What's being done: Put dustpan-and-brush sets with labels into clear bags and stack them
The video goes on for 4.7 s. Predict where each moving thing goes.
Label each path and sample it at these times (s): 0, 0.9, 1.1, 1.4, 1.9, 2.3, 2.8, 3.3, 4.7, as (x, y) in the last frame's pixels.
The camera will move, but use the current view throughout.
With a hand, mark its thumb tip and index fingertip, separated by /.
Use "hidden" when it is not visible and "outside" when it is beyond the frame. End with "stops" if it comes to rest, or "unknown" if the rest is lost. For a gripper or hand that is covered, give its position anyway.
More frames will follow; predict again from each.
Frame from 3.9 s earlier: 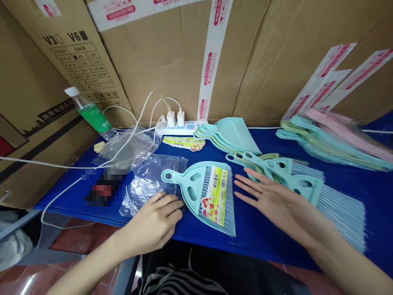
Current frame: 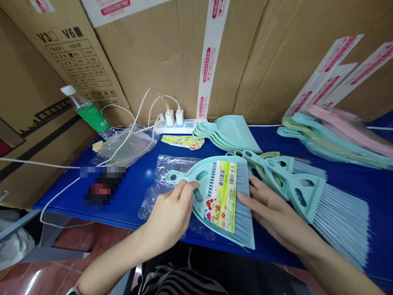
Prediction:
mint dustpan-and-brush set with label: (214, 193) (201, 193) (195, 194) (191, 193) (171, 190) (168, 190) (173, 189) (173, 189) (200, 175)
clear plastic bag: (169, 191) (168, 198) (166, 197) (167, 196) (176, 196) (176, 195) (177, 195) (177, 195) (203, 188)
left hand: (188, 195)/(198, 189) (149, 179)/(152, 181) (152, 180)/(156, 177) (154, 179)/(153, 181) (136, 176)/(135, 177) (131, 176)/(130, 177) (136, 175)/(136, 175) (135, 174)/(136, 175) (177, 203)/(180, 205)
right hand: (234, 187)/(224, 169) (220, 188)/(209, 174) (214, 188)/(203, 175) (217, 189)/(205, 172) (213, 195)/(202, 178) (209, 207)/(192, 196) (196, 221)/(185, 199) (193, 226)/(182, 197) (230, 214)/(216, 213)

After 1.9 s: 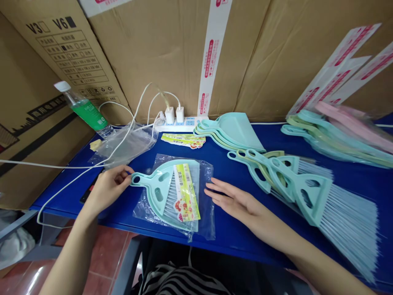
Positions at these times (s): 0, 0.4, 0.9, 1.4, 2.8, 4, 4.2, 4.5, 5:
mint dustpan-and-brush set with label: (172, 191) (169, 191) (173, 190) (173, 189) (201, 175) (201, 172) stops
clear plastic bag: (177, 197) (177, 197) (178, 196) (177, 196) (205, 190) (204, 185) stops
left hand: (135, 177)/(134, 177) (130, 177)/(129, 178) (135, 176)/(135, 176) (134, 175)/(135, 175) (178, 206)/(181, 207) (176, 193)/(182, 168) (176, 192)/(183, 169) (174, 190)/(184, 176) (174, 187)/(174, 190)
right hand: (217, 198)/(203, 178) (212, 209)/(194, 197) (198, 223)/(186, 201) (195, 228)/(183, 199) (234, 217)/(219, 215) (226, 198)/(229, 155) (226, 199)/(227, 157) (227, 198)/(224, 154) (229, 199)/(223, 154)

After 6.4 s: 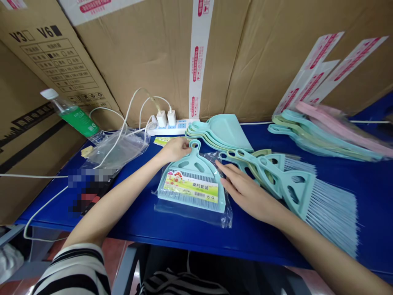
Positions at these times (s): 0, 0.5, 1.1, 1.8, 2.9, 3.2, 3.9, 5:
clear plastic bag: (193, 189) (191, 188) (191, 187) (189, 185) (192, 194) (192, 194) (190, 189) (187, 184)
mint hand brush: (305, 193) (305, 193) (305, 193) (305, 193) (323, 199) (311, 197) (282, 171) (296, 180)
left hand: (187, 150)/(187, 154) (186, 146)/(187, 151) (170, 164)/(174, 161) (160, 194)/(165, 191) (161, 215)/(168, 214) (161, 214)/(168, 214) (158, 208)/(163, 209) (165, 194)/(165, 201)
right hand: (219, 176)/(209, 161) (215, 182)/(206, 161) (216, 189)/(209, 164) (220, 201)/(213, 200) (294, 177)/(295, 162) (282, 169)/(291, 178) (260, 166)/(258, 154) (211, 194)/(198, 189)

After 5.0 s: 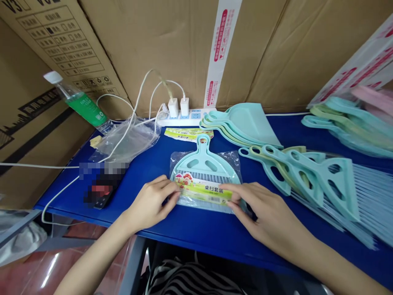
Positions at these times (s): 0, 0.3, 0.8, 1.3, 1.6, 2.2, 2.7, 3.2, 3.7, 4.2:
left hand: (179, 192)/(178, 198) (180, 187)/(174, 198) (177, 187)/(173, 197) (181, 194)/(199, 192) (192, 202)/(199, 192) (179, 205)/(199, 186) (167, 199)/(186, 187) (164, 195)/(175, 186) (177, 200)/(181, 191) (188, 207)/(197, 191)
right hand: (233, 195)/(217, 189) (233, 193)/(218, 186) (235, 190)/(218, 185) (239, 190)/(222, 189) (212, 210)/(204, 194) (216, 217)/(206, 191) (238, 209)/(222, 191) (233, 208)/(224, 193) (224, 219)/(221, 199) (211, 227)/(200, 195)

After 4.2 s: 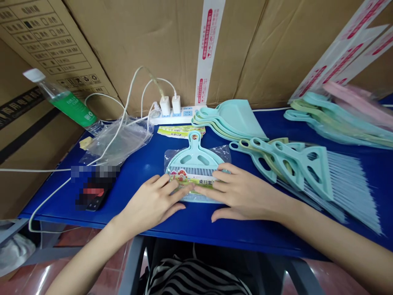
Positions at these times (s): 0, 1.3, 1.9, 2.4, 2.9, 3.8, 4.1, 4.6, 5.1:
left hand: (183, 202)/(192, 185) (175, 187)/(178, 187) (173, 190)/(169, 194) (170, 191)/(162, 199) (170, 190)/(164, 197) (191, 208)/(188, 201) (193, 204)/(191, 198) (184, 198)/(182, 198) (168, 191)/(170, 196)
right hand: (207, 219)/(195, 189) (217, 198)/(223, 193) (221, 202)/(232, 198) (218, 207)/(227, 197) (222, 205)/(231, 197) (206, 215)/(214, 203) (203, 216)/(209, 202) (209, 202)/(213, 201) (219, 203)/(220, 201)

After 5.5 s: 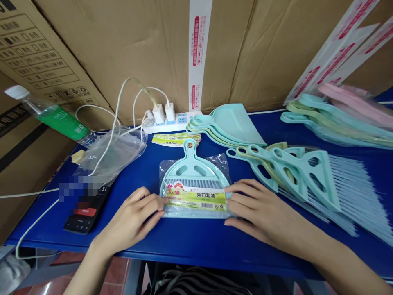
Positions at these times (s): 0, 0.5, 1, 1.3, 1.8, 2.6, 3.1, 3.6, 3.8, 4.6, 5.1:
left hand: (161, 209)/(165, 212) (163, 217)/(167, 222) (189, 227)/(189, 215) (188, 222)/(189, 213) (174, 213)/(178, 208) (163, 209)/(167, 209) stops
right hand: (222, 213)/(229, 218) (219, 218)/(225, 221) (203, 234)/(210, 224) (203, 228)/(211, 223) (218, 213)/(221, 218) (234, 206)/(228, 215) (233, 208)/(231, 216) (231, 208)/(230, 217) (231, 209)/(230, 217) stops

